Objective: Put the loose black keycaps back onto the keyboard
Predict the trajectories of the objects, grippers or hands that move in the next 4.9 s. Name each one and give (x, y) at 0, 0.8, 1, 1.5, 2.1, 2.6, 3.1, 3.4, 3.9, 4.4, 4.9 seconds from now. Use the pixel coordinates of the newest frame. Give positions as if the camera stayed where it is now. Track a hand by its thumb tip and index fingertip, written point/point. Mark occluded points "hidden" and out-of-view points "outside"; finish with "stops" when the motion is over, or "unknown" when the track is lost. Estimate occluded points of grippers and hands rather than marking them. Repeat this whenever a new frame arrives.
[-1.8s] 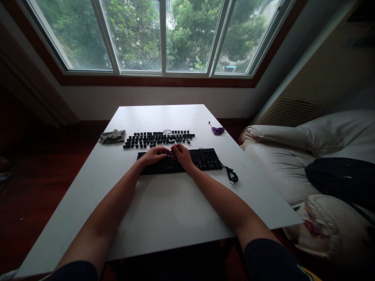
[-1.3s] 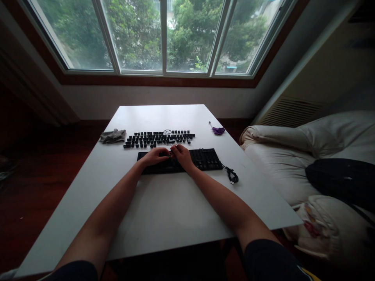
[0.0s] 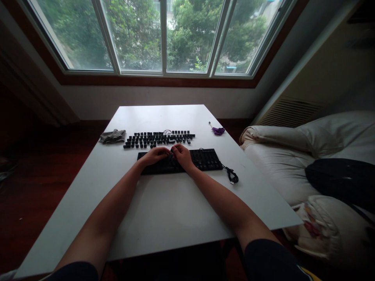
left hand: (168, 157)/(171, 154) (167, 154)/(169, 150) (167, 154)/(169, 150) (167, 151)/(169, 152) (163, 152)/(166, 152) (164, 152)/(166, 152) (164, 153)/(167, 153) (165, 151)/(167, 152) (168, 152)/(169, 153) (163, 150)/(167, 149) (163, 149)/(165, 146)

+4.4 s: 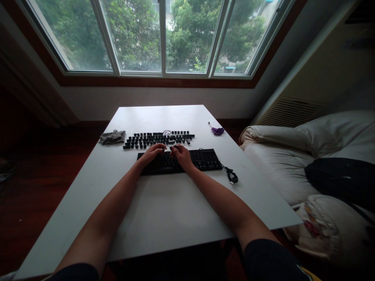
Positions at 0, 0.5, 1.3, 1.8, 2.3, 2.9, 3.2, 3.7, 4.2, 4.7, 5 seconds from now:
black keycap: (164, 148) (163, 146) (163, 146) (148, 142) stops
left hand: (163, 150)/(166, 149) (163, 150)/(165, 146) (163, 151)/(164, 146) (150, 144)/(149, 141) stops

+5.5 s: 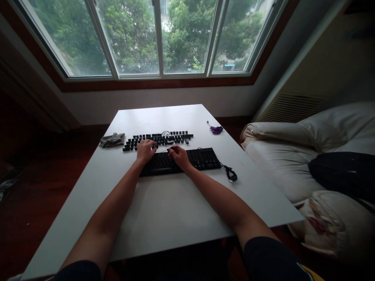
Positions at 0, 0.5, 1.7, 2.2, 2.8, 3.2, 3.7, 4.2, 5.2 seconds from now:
wire keycap puller: (168, 150) (169, 149) (177, 146) (179, 144) (175, 145) (174, 148) (170, 155) (167, 159) (172, 155)
left hand: (156, 147)/(156, 146) (158, 147)/(159, 145) (170, 167)/(167, 158) (170, 169)/(168, 157) (168, 169)/(170, 164) (168, 169)/(169, 166) (167, 169)/(167, 166) stops
right hand: (170, 149)/(171, 151) (170, 149)/(172, 151) (176, 145)/(177, 146) (176, 145)/(176, 145) (175, 145)/(175, 148) (172, 150)/(173, 154) (169, 158)/(170, 158) (166, 161)/(167, 161) (172, 155)/(173, 157)

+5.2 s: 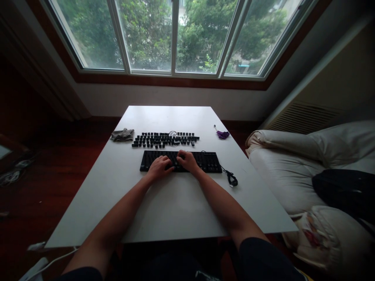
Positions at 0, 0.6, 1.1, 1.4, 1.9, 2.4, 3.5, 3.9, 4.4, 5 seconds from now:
wire keycap puller: (179, 156) (180, 153) (179, 154) (179, 154) (178, 156) (177, 156) (181, 156) (181, 156) (180, 155) (183, 149)
black keycap: hidden hidden hidden hidden hidden (176, 162) (169, 155) (166, 144) (167, 144) hidden
left hand: (173, 168)/(171, 167) (173, 167)/(172, 164) (174, 165)/(174, 161) (173, 166)/(174, 163) (174, 168)/(176, 162) (174, 167)/(178, 164) (170, 156)/(172, 154) (167, 147)/(168, 145) (168, 146)/(169, 145) (169, 151)/(170, 149)
right hand: (179, 157)/(179, 158) (180, 150)/(179, 157) (177, 154)/(177, 158) (176, 154)/(177, 159) (177, 151)/(177, 157) (176, 152)/(177, 158) (183, 147)/(181, 153) (182, 148)/(180, 154) (182, 148)/(180, 153) (185, 148)/(183, 147)

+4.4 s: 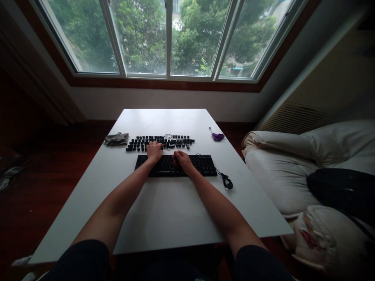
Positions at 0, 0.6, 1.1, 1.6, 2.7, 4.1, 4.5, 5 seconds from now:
left hand: (162, 150)/(163, 148) (163, 154)/(164, 153) (165, 162)/(166, 160) stops
right hand: (175, 152)/(174, 157) (178, 152)/(176, 150) (174, 153)/(174, 157) (170, 164)/(171, 167) (166, 161)/(171, 164) (174, 166)/(173, 166) (175, 165)/(174, 165) (177, 159)/(176, 159)

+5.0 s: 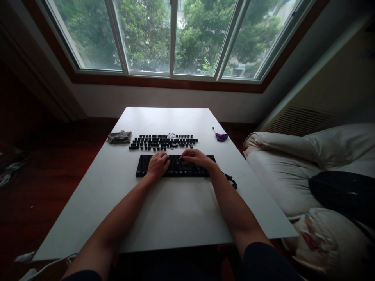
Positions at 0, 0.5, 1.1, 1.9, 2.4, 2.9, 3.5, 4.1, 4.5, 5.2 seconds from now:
black keycap: (180, 162) (177, 158) (174, 158) (176, 162) (176, 163) (172, 159) (168, 149) (169, 146) (168, 146) hidden
left hand: (169, 161)/(170, 159) (174, 163)/(175, 161) (172, 162)/(174, 157) (175, 167)/(179, 165) (176, 168)/(179, 165) (172, 160)/(173, 157) (167, 152)/(170, 150) stops

